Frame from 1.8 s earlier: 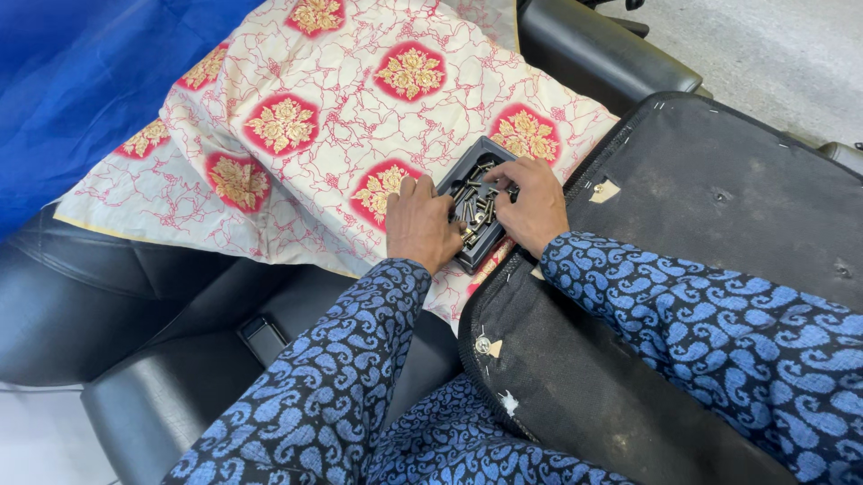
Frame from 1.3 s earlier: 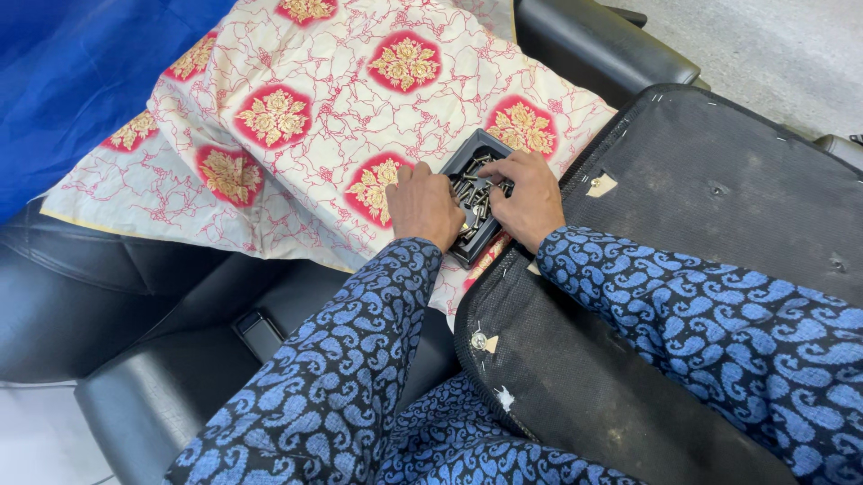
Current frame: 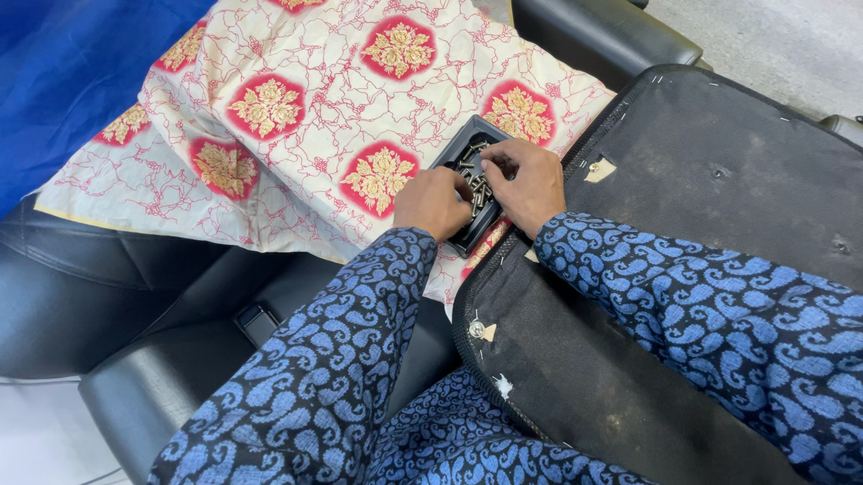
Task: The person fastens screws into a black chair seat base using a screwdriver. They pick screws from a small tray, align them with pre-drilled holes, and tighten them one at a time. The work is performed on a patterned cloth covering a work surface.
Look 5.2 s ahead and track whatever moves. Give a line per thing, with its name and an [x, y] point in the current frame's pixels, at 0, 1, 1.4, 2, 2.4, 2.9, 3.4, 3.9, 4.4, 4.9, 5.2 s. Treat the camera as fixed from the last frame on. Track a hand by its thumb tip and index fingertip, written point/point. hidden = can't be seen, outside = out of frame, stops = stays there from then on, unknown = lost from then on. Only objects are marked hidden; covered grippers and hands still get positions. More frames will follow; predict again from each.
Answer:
small brass screw: hidden hidden hidden [483, 156] [646, 192] [852, 348] outside [850, 409] [844, 405] [834, 395] [833, 397]
left hand: [459, 207]/[467, 201] [470, 200]/[466, 192] [470, 204]/[465, 195] [486, 164]/[478, 162] [636, 192]/[632, 190] [841, 332]/[823, 336] [832, 390]/[834, 379] [839, 412]/[853, 399] [836, 402]/[846, 393] [829, 401]/[839, 393] [827, 400]/[843, 393]
right hand: [486, 165]/[485, 155] [488, 162]/[487, 154] [489, 165]/[485, 158] [497, 164]/[491, 150] [652, 197]/[655, 184] [840, 359]/[847, 353] [857, 424]/outside [856, 428]/outside [854, 422]/[857, 405] [857, 406]/[852, 393] [859, 410]/[852, 394]

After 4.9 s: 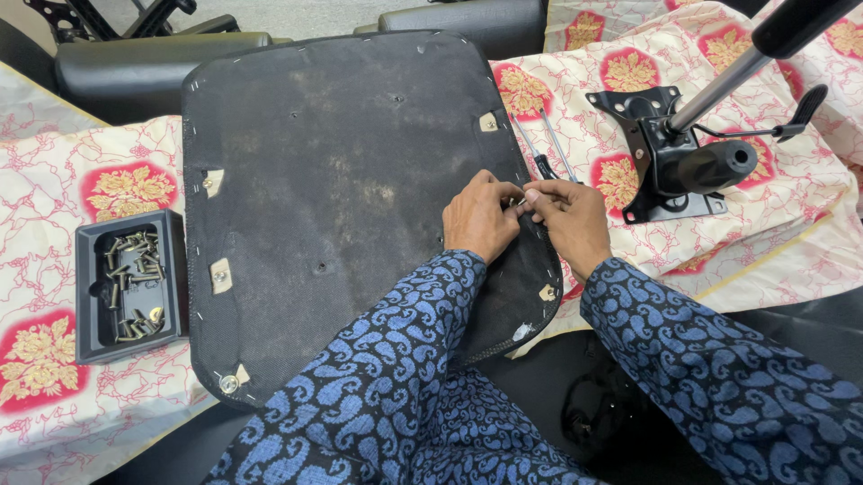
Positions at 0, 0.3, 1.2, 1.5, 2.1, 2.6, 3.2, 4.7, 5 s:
large black-handled screwdriver: [572, 176] [572, 176] [572, 176] [572, 176] [572, 176] [572, 176] [571, 177] hidden outside
right hand: [532, 196]/[527, 190] [534, 198]/[527, 191] [522, 198]/[529, 195] [523, 200]/[531, 201] [522, 204]/[529, 194] [594, 208]/[605, 191] [571, 230]/[593, 224] [685, 129]/[748, 106] [686, 131]/[752, 100]

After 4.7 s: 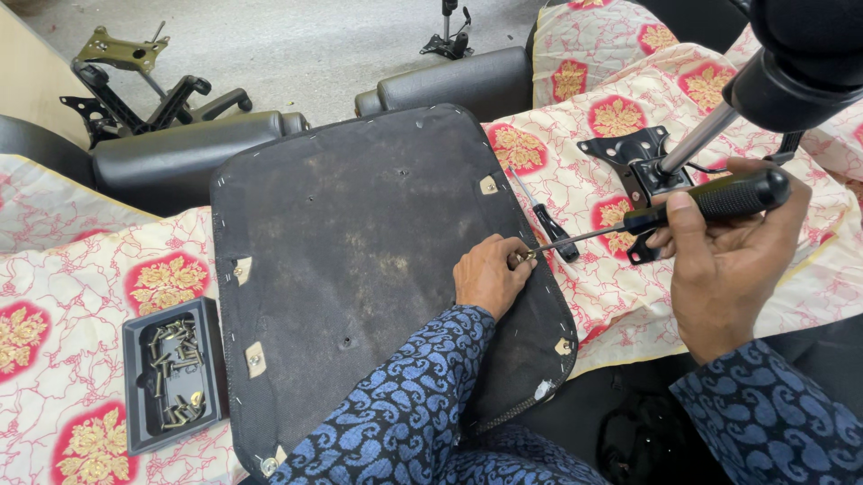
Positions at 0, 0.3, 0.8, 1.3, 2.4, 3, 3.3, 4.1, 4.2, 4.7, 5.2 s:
large black-handled screwdriver: [647, 218] [627, 224] [574, 241] [561, 227] [503, 172] [546, 149] [571, 167] [484, 173] [473, 168] [482, 136] [521, 153]
right hand: [677, 194]/[733, 172] [677, 198]/[736, 169] [602, 214]/[673, 163] [598, 189]/[629, 130] [617, 156]/[638, 105] [602, 158]/[620, 101] [604, 159]/[636, 103] [623, 164]/[659, 110] [643, 164]/[668, 106] [594, 178]/[622, 108] [581, 158]/[608, 88]

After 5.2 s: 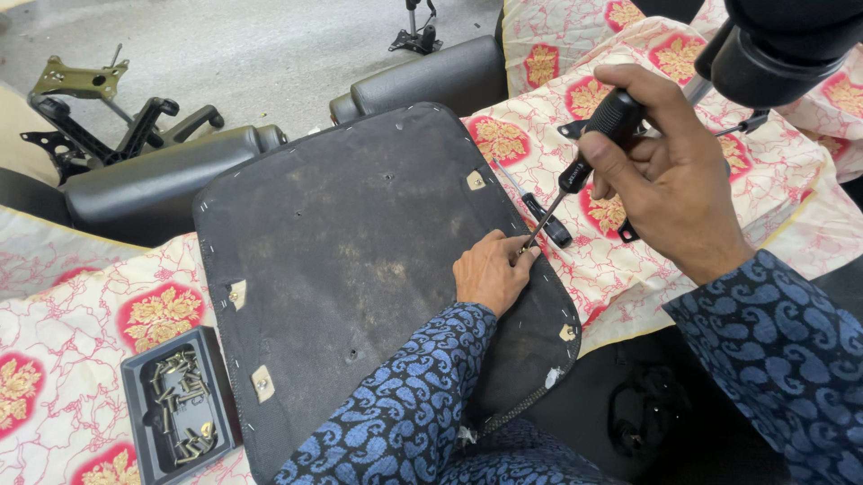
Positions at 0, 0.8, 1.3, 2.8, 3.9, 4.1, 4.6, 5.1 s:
right hand: [585, 148]/[604, 74] [591, 133]/[596, 91] [597, 122]/[608, 79] [601, 109]/[607, 61] [574, 111]/[581, 78] [595, 123]/[588, 77] [615, 117]/[597, 67] [618, 123]/[606, 68]

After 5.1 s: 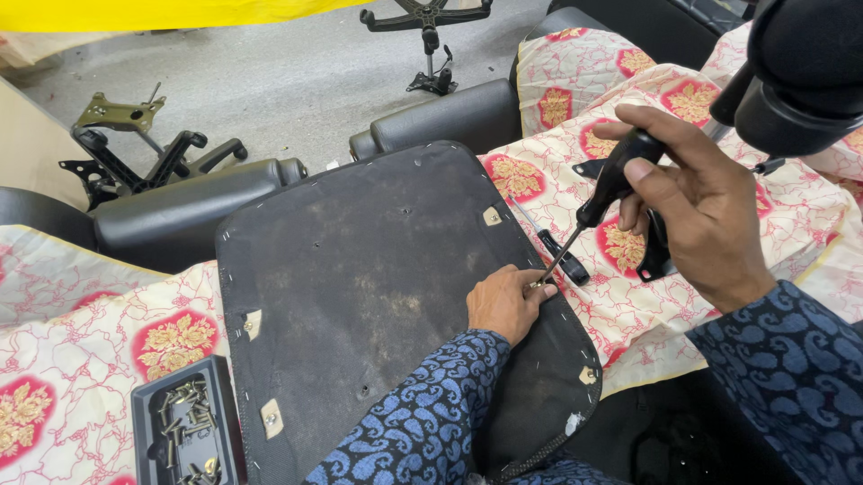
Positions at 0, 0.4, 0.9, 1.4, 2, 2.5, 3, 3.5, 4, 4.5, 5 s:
large black-handled screwdriver: [592, 212] [602, 216] [610, 222] [609, 228] [598, 219] [600, 221] [609, 222] [610, 224] [603, 223] stops
right hand: [639, 172]/[627, 120] [629, 168]/[632, 129] [634, 174]/[631, 132] [631, 170]/[631, 133] [644, 169]/[629, 117] [647, 164]/[627, 113] [659, 167]/[643, 120] [671, 172]/[659, 132] [663, 175]/[643, 124] [665, 171]/[648, 110] [654, 171]/[639, 113]

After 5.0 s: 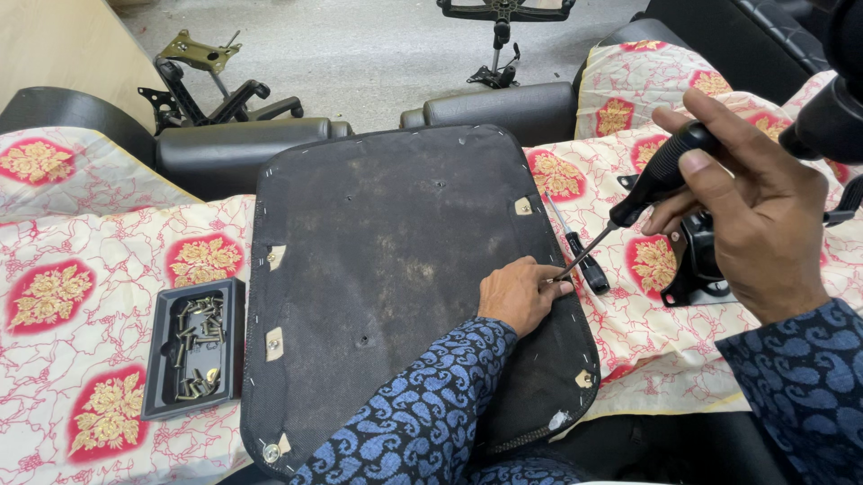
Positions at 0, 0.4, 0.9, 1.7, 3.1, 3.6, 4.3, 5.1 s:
right hand: [689, 167]/[688, 107] [688, 158]/[675, 108] [685, 157]/[687, 106] [664, 161]/[674, 128] [654, 154]/[671, 120] [649, 151]/[659, 120] [684, 139]/[663, 104] [675, 155]/[675, 107]

